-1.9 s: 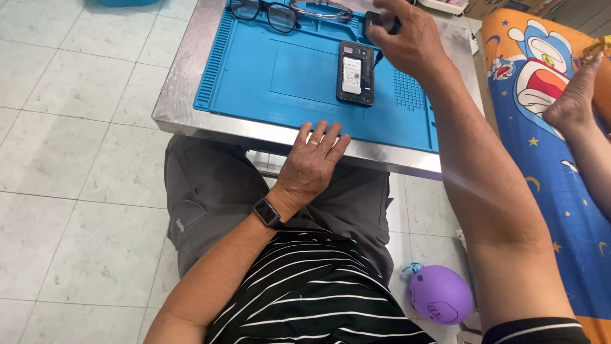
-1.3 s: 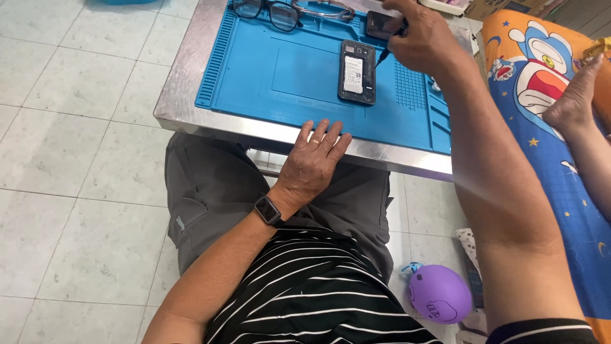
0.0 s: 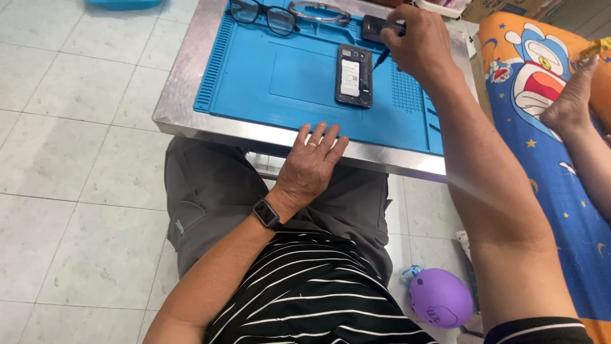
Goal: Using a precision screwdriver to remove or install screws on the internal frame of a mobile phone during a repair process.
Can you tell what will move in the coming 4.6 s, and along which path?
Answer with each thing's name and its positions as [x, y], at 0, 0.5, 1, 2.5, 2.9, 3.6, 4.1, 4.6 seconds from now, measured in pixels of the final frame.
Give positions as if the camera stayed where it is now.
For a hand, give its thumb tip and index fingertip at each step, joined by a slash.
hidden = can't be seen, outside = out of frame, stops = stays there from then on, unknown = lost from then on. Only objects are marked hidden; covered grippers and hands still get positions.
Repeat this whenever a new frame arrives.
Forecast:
right hand: [385, 29]/[389, 22] [380, 24]/[388, 24] [388, 27]/[380, 20] [383, 43]/[369, 32] [374, 32]/[380, 18] [383, 28]/[376, 12] [384, 31]/[388, 7] [395, 28]/[393, 31]

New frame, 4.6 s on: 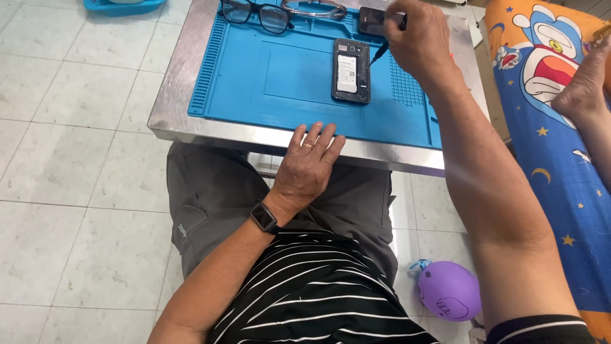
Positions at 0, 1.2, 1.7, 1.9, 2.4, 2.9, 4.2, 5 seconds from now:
black precision screwdriver: [388, 41] [391, 41] [384, 38] [385, 37] [388, 40] [384, 41] [356, 25] [383, 38]
left hand: [327, 150]/[343, 138] [258, 179]/[276, 163] [227, 206]/[225, 191] [223, 201]/[225, 193] [156, 138]/[137, 151] [154, 125]/[143, 137] [313, 48]/[318, 29] [321, 37]/[325, 36]
right hand: [391, 19]/[389, 22] [391, 24]/[390, 9] [380, 15]/[378, 12] [377, 26]/outside [377, 22]/[385, 2] [377, 26]/[377, 8] [345, 25]/[339, 0] [377, 36]/[382, 10]

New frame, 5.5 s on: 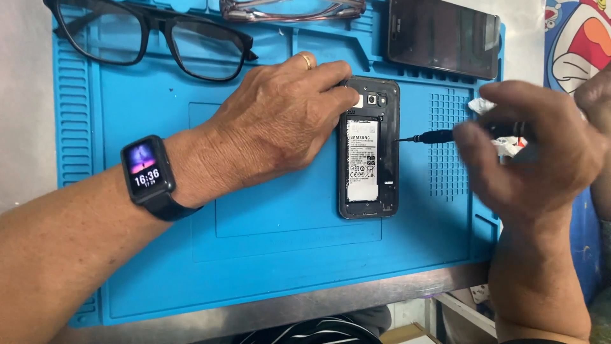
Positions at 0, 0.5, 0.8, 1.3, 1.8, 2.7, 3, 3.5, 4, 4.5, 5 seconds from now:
black precision screwdriver: [462, 134] [471, 149] [468, 155] [471, 150] [466, 157] [465, 159] [471, 151] [473, 151] [475, 148] [471, 160] [469, 156]
left hand: [328, 103]/[336, 107] [338, 108]/[335, 121] [341, 113]/[345, 120] [340, 116]/[337, 124] [342, 116]/[345, 122] [341, 113]/[333, 127] [340, 115]/[338, 125] [338, 115]/[353, 115] [339, 116]/[349, 118] [338, 117]/[346, 119] [338, 113]/[343, 122]
right hand: [465, 115]/[491, 92] [489, 133]/[500, 108] [477, 134]/[498, 112] [484, 117]/[512, 101] [479, 138]/[494, 110] [475, 153]/[489, 125] [489, 119]/[507, 108] [475, 120]/[502, 101] [485, 113]/[505, 103] [480, 153]/[478, 134] [472, 136]/[498, 117]

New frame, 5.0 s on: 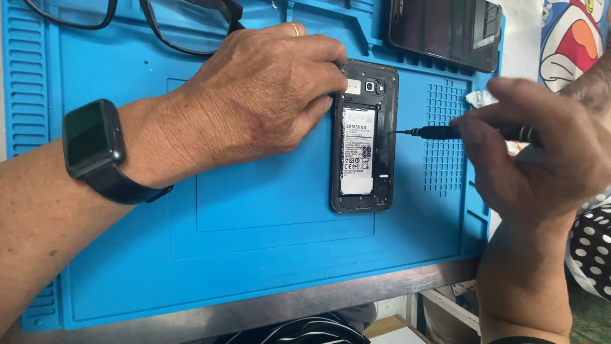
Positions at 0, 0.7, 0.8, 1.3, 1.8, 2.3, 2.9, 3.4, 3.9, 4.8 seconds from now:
right hand: [467, 109]/[496, 87] [473, 110]/[498, 84] [491, 98]/[500, 89] [479, 141]/[476, 119] [469, 116]/[492, 87] [475, 144]/[459, 116] [462, 106]/[501, 77] [483, 128]/[489, 90] [488, 110]/[490, 94] [471, 115]/[503, 73]

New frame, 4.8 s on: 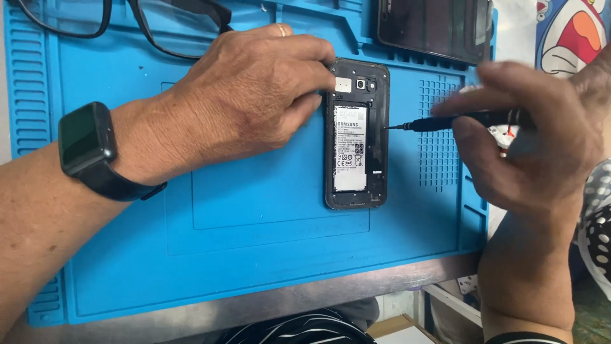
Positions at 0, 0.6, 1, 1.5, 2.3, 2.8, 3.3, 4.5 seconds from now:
black precision screwdriver: [458, 121] [462, 111] [462, 94] [462, 101] [448, 102] [449, 93] [464, 58] [457, 59]
left hand: [312, 91]/[327, 92] [317, 89]/[342, 69] [329, 106]/[368, 59] [313, 77]/[346, 35] [310, 69]/[345, 39] [308, 71]/[343, 52] [309, 70]/[339, 71] [310, 73]/[333, 72]
right hand: [459, 112]/[486, 70] [435, 98]/[462, 71] [436, 85]/[433, 36] [466, 94]/[449, 28] [418, 82]/[448, 43] [428, 73]/[455, 46] [483, 14]/[491, 53] [468, 22]/[484, 53]

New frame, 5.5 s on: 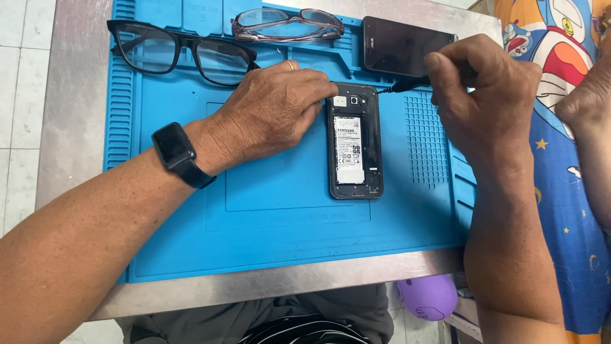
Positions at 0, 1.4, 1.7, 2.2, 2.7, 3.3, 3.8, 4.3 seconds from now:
black precision screwdriver: [427, 80] [420, 59] [413, 64] [418, 63] stops
right hand: [434, 51]/[439, 72] [422, 17]/[412, 4] [413, 58]/[396, 12] [409, 37]/[423, 20] [418, 58]/[424, 34] [432, 41]/[419, 30] [410, 54]/[411, 19] [419, 60]/outside

